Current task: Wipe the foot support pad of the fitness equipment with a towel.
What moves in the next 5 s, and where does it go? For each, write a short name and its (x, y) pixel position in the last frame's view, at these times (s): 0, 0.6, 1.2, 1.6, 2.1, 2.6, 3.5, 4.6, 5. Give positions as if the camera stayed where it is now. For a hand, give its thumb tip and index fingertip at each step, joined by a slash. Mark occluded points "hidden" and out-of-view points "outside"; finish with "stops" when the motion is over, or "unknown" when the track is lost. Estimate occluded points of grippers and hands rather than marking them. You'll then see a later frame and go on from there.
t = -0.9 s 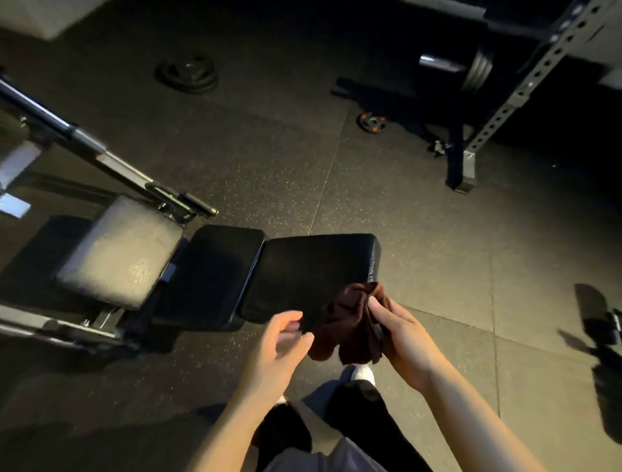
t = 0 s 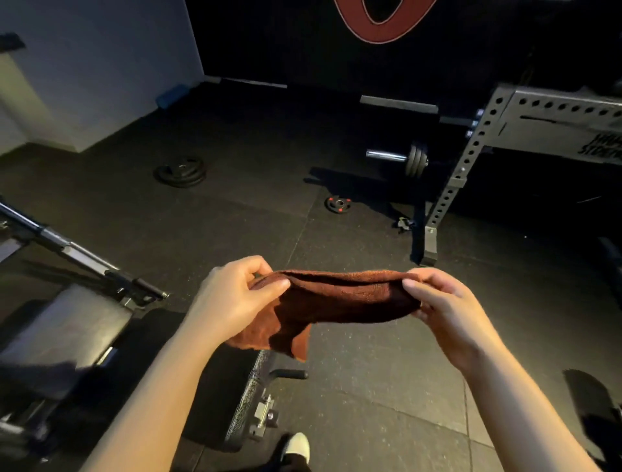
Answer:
dark red towel: (321, 302) (337, 190) (280, 151) (249, 101) (164, 87) (120, 88) (31, 52) (6, 52) outside
left hand: (291, 279)/(280, 284) (313, 187)/(316, 191) (260, 137)/(259, 137) (227, 107)/(213, 117) (161, 100)/(158, 93) (87, 90)/(87, 85) (1, 48)/outside outside outside
right hand: (402, 286)/(398, 279) (368, 159)/(355, 151) (282, 136)/(279, 134) (237, 91)/(239, 95) (154, 67)/(153, 66) (108, 67)/(107, 64) (17, 33)/(16, 29) outside outside

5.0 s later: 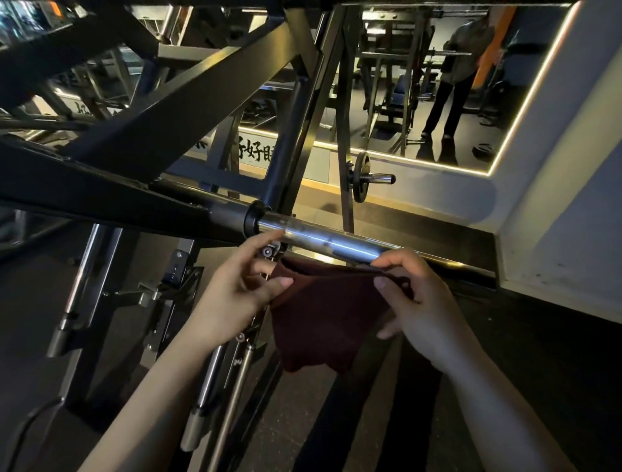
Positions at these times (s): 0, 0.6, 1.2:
dark red towel: (326, 314) (336, 225) (338, 248)
left hand: (285, 283)/(289, 238) (310, 151)/(312, 134) (320, 265)/(331, 229)
right hand: (375, 277)/(371, 265) (381, 160)/(394, 128) (328, 256)/(346, 226)

